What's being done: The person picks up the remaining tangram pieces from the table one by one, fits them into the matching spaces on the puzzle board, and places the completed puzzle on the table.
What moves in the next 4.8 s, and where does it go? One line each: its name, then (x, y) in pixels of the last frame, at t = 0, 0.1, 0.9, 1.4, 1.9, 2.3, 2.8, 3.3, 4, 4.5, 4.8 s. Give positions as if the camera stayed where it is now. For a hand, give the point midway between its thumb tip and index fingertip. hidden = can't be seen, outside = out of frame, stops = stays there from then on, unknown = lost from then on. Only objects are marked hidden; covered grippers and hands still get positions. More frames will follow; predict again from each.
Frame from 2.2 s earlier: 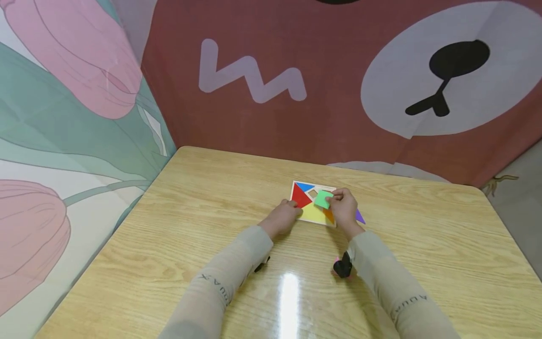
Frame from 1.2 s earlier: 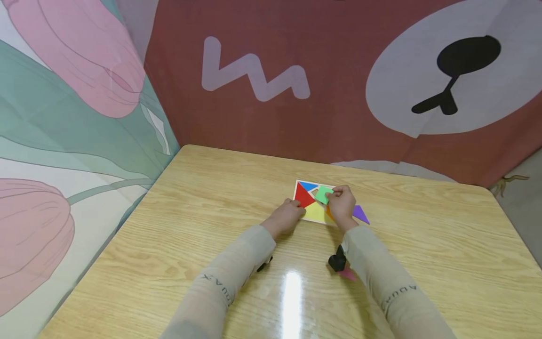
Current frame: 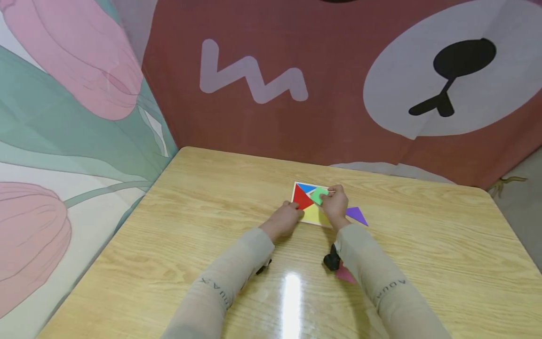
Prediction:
right hand: (327, 193) (327, 193) (321, 192) (322, 192) (322, 193) (319, 196) (315, 199) (318, 197) (326, 196) (329, 204) (330, 211)

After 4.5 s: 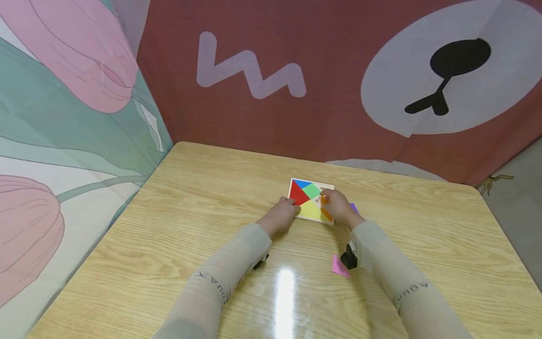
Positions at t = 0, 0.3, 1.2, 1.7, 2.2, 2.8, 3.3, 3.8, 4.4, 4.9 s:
right hand: (325, 200) (326, 207) (328, 224) (331, 235) (334, 246) (339, 258) (341, 262) stops

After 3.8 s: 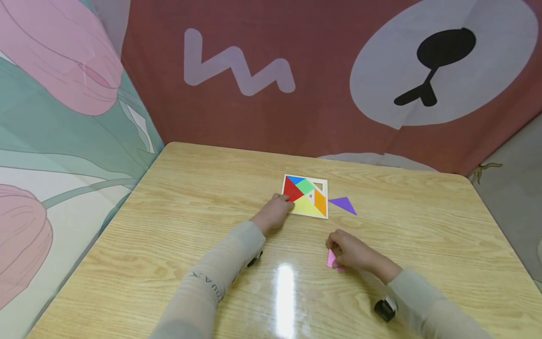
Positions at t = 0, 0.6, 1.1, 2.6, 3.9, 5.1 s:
small pink triangle tangram piece: (333, 260) (333, 258) (334, 260) (328, 237) (324, 220) (324, 208)
right hand: (334, 258) (335, 256) (336, 255) (334, 230) (332, 214) (331, 203)

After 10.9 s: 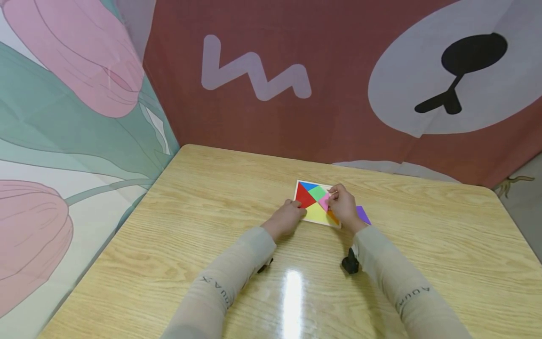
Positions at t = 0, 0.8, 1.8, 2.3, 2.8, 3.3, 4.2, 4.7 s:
purple triangle tangram piece: (362, 214) (362, 214) (362, 214) (362, 214) (362, 214) (362, 214) (347, 207) (352, 209)
right hand: (332, 196) (330, 197) (329, 201) (327, 201) (329, 206) (335, 207) (348, 206) (355, 207)

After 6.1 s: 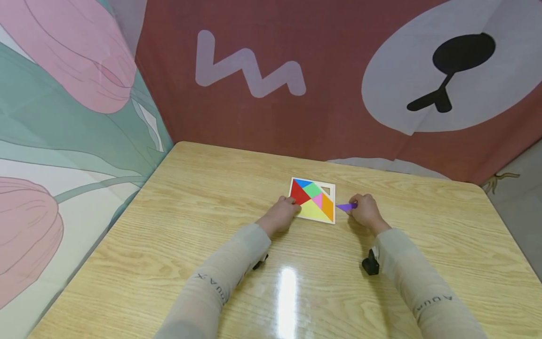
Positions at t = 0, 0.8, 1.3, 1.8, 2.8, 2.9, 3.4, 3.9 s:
right hand: (353, 207) (354, 210) (354, 209) (357, 205) (357, 203) (357, 203) (356, 198) (351, 196)

